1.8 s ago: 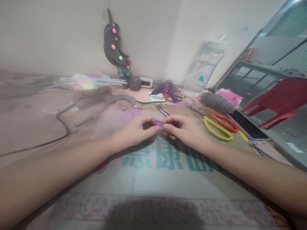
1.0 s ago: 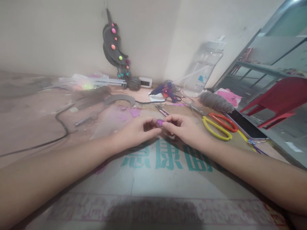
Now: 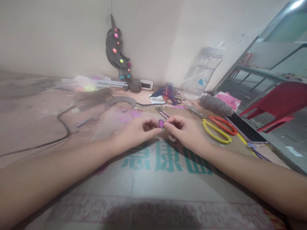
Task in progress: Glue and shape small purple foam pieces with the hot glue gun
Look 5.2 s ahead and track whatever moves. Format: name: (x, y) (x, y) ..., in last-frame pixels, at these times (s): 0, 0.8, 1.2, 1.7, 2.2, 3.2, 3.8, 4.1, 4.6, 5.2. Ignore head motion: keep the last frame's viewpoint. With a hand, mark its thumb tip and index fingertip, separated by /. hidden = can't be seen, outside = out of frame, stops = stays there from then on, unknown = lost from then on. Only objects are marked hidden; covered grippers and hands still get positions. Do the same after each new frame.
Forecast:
left hand: (162, 130)/(159, 131) (155, 130)/(156, 134) (160, 125)/(159, 129) (158, 127)/(158, 132) (160, 125)/(159, 129) (160, 124)/(156, 132) (159, 126)/(156, 131) (159, 130)/(156, 133) (157, 125)/(154, 130) (160, 130)/(157, 134)
right hand: (163, 124)/(165, 129) (161, 129)/(162, 133) (162, 126)/(163, 130) (162, 127)/(162, 131) (162, 125)/(164, 130) (162, 124)/(163, 128) (160, 128)/(161, 129) (160, 132)/(164, 132) (162, 128)/(162, 127) (164, 132)/(165, 130)

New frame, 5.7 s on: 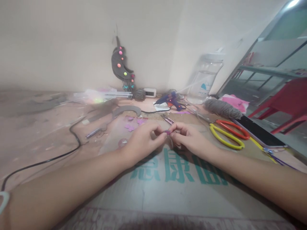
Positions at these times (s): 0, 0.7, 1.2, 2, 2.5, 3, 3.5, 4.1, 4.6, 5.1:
small purple foam piece with grey yarn: (168, 132) (168, 133) (168, 134) (166, 131) (160, 125) (160, 123) (158, 122) (167, 129) (168, 131) (164, 128)
left hand: (165, 134)/(162, 139) (165, 136)/(162, 141) (165, 135)/(162, 140) (164, 132)/(162, 139) (160, 125)/(156, 132) (161, 123)/(157, 130) (159, 122)/(156, 128) (167, 130)/(162, 135) (166, 130)/(163, 136) (162, 127)/(160, 133)
right hand: (169, 137)/(169, 134) (168, 138)/(170, 136) (169, 138)/(170, 135) (165, 134)/(170, 136) (170, 127)/(175, 133) (249, 73)/(242, 90) (197, 124)/(202, 136) (168, 130)/(168, 134) (169, 131)/(171, 136) (185, 113)/(183, 104)

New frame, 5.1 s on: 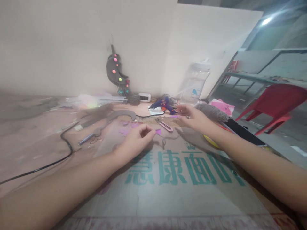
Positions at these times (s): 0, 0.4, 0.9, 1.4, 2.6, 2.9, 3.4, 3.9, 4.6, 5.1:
small purple foam piece with grey yarn: (158, 132) (157, 131) (158, 131) (153, 125) stops
blue hot glue gun: (163, 103) (161, 102) (156, 102) (185, 110) (182, 132) stops
left hand: (156, 132)/(154, 137) (155, 130)/(152, 136) (156, 130)/(152, 136) (151, 125)/(149, 131) stops
right hand: (177, 117)/(176, 109) (164, 110)/(164, 105) (155, 108)/(156, 110) (176, 118)/(175, 120) (174, 138)/(177, 137) (176, 137)/(177, 138) stops

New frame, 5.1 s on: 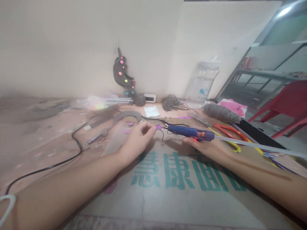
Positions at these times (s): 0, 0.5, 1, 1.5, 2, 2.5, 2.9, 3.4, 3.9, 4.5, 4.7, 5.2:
small purple foam piece with grey yarn: (159, 127) (160, 129) (161, 130) (162, 130) (161, 130) (160, 128) (160, 128) (162, 131) (165, 135) (165, 137) (166, 139) (167, 142)
blue hot glue gun: (191, 133) (191, 133) (192, 123) (171, 100) (164, 104) stops
left hand: (156, 127)/(154, 133) (157, 128)/(156, 133) (158, 129)/(156, 134) (159, 130)/(157, 135) (159, 129)/(156, 134) (157, 128)/(156, 133) (157, 127)/(156, 133) (159, 131)/(158, 136) (161, 135)/(159, 141) (161, 135)/(159, 141) (162, 138)/(160, 143) (164, 140)/(162, 145)
right hand: (182, 137)/(185, 138) (181, 137)/(185, 139) (188, 125)/(187, 137) (169, 104)/(171, 107) (163, 109)/(165, 108) (172, 119)/(172, 112) (163, 139)/(166, 130) (170, 134)/(169, 136) (168, 134)/(168, 138) (169, 132)/(167, 136) (168, 133)/(169, 141) (167, 137)/(171, 144)

